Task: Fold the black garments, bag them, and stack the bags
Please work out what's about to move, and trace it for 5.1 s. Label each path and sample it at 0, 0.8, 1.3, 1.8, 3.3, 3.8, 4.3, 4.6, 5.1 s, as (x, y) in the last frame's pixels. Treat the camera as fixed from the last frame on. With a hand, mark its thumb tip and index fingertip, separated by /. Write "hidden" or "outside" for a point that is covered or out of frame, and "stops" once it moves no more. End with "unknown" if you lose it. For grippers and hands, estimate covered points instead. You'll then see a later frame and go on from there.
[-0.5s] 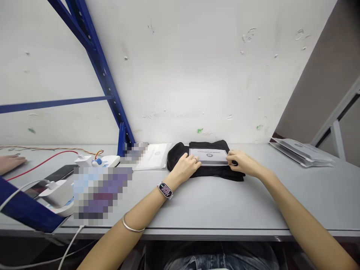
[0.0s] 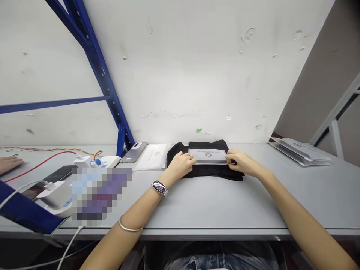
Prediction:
frosted printed bag with black garment: (208, 157) (207, 157) (207, 156) (199, 154) hidden hidden hidden hidden hidden
left hand: (189, 163)/(190, 166) (197, 164)/(193, 164) (194, 155)/(193, 161) (204, 165)/(200, 167) (140, 153)/(139, 156) (162, 148)/(162, 144) (183, 154)/(185, 154) (180, 145)/(180, 149) (210, 156)/(208, 152)
right hand: (232, 163)/(233, 167) (224, 165)/(226, 168) (220, 162)/(216, 167) (211, 160)/(208, 162) (227, 151)/(225, 146) (221, 151)/(221, 144) (226, 153)/(225, 149) (214, 144)/(211, 140) (216, 152)/(210, 147)

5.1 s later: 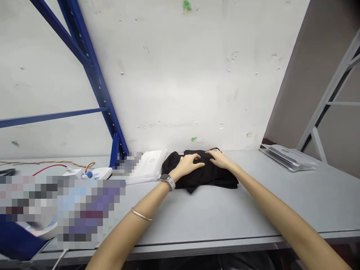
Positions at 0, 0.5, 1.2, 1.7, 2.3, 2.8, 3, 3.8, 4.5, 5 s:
black garment: (200, 170) (194, 167) (197, 132) (199, 167) (198, 169) (200, 167) stops
left hand: (205, 165)/(203, 160) (164, 152)/(166, 147) (163, 125)/(163, 126) (166, 165)/(169, 165) (192, 174)/(191, 163) unknown
right hand: (211, 160)/(205, 156) (225, 154)/(226, 152) (231, 118)/(235, 118) (233, 161)/(228, 162) (202, 171)/(200, 164) (204, 170)/(201, 163) unknown

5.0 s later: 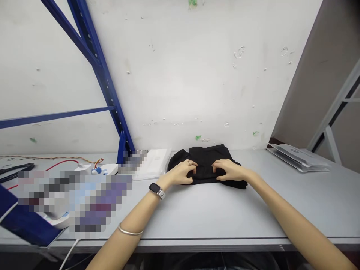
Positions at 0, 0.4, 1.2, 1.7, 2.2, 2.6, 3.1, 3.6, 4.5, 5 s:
black garment: (205, 166) (203, 164) (205, 162) (204, 164) (201, 165) (202, 165) (209, 163) (209, 164) (211, 162) (213, 162)
left hand: (191, 178)/(195, 178) (172, 168)/(178, 169) (173, 150)/(173, 146) (179, 169)/(181, 168) (177, 158)/(173, 162) (174, 170)/(163, 169) (200, 146)/(199, 145) (196, 155)/(191, 158) (194, 148)/(198, 139) (208, 151)/(211, 152)
right hand: (218, 177)/(216, 175) (235, 169)/(232, 170) (234, 146)/(234, 143) (208, 165)/(206, 157) (204, 165)/(202, 155) unknown

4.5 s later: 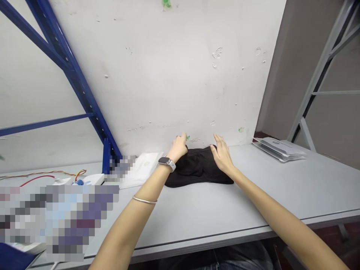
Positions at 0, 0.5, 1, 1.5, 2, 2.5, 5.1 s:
black garment: (200, 162) (201, 162) (197, 160) (192, 161) (192, 161) (191, 163) (191, 172)
frosted printed plastic bag: (143, 168) (143, 168) (143, 168) (146, 168) (156, 165) (164, 166) (180, 157)
left hand: (182, 150)/(186, 141) (196, 152)/(199, 152) (204, 166)/(202, 158) (154, 165)/(151, 167) (167, 161)/(168, 163) (176, 163)/(177, 166) (188, 163)/(188, 168)
right hand: (212, 146)/(214, 134) (211, 147)/(211, 137) (200, 155)/(200, 147) (182, 179)/(185, 159) (185, 168)/(184, 160) (183, 173)/(179, 166) (187, 167)/(182, 166)

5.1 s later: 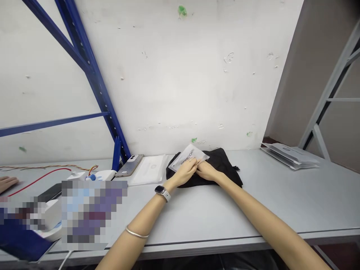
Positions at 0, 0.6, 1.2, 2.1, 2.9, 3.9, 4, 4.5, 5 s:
frosted printed plastic bag: (188, 157) (193, 159) (196, 161) (194, 162) (197, 168) (198, 172) (198, 172) (248, 157) (253, 161)
right hand: (194, 169)/(189, 167) (197, 170)/(190, 167) (202, 173)/(194, 167) (202, 165)/(201, 171) (208, 165)/(206, 162) (205, 165)/(204, 162) (205, 165)/(205, 163) (253, 152)/(252, 153) (217, 175)/(215, 167)

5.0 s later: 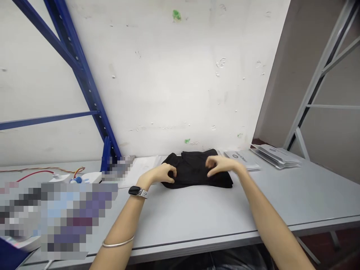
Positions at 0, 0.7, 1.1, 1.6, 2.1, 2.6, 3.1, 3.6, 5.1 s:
left hand: (172, 180)/(176, 178) (165, 173)/(167, 176) (165, 154)/(166, 150) (184, 172)/(186, 166) (161, 169)/(154, 176) (168, 160)/(170, 156) (192, 159)/(194, 154) (198, 183)/(201, 170) (186, 155)/(186, 153)
right hand: (209, 175)/(207, 168) (229, 168)/(227, 170) (221, 150)/(218, 147) (193, 168)/(192, 160) (192, 172)/(192, 164) (191, 171)/(190, 163) (189, 162)/(186, 163) (204, 166)/(207, 159) (206, 151)/(208, 145)

